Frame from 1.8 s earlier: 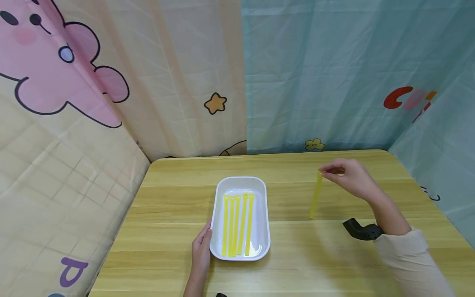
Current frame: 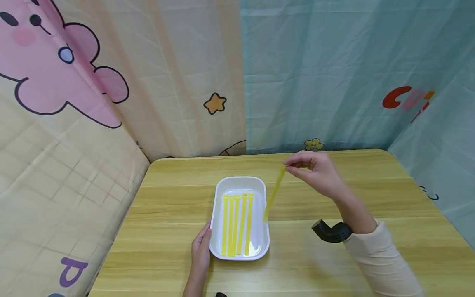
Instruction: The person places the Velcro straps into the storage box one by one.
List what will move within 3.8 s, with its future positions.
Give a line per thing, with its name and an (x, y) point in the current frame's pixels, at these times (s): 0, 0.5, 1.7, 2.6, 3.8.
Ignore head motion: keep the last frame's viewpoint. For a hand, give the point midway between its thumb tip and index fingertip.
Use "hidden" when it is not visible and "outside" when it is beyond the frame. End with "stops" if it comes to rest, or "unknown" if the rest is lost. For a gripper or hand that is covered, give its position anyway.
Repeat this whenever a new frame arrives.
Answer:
yellow Velcro strap: (275, 193) (261, 211) (258, 226) stops
right hand: (285, 168) (270, 187) (260, 200) (257, 195) (274, 194)

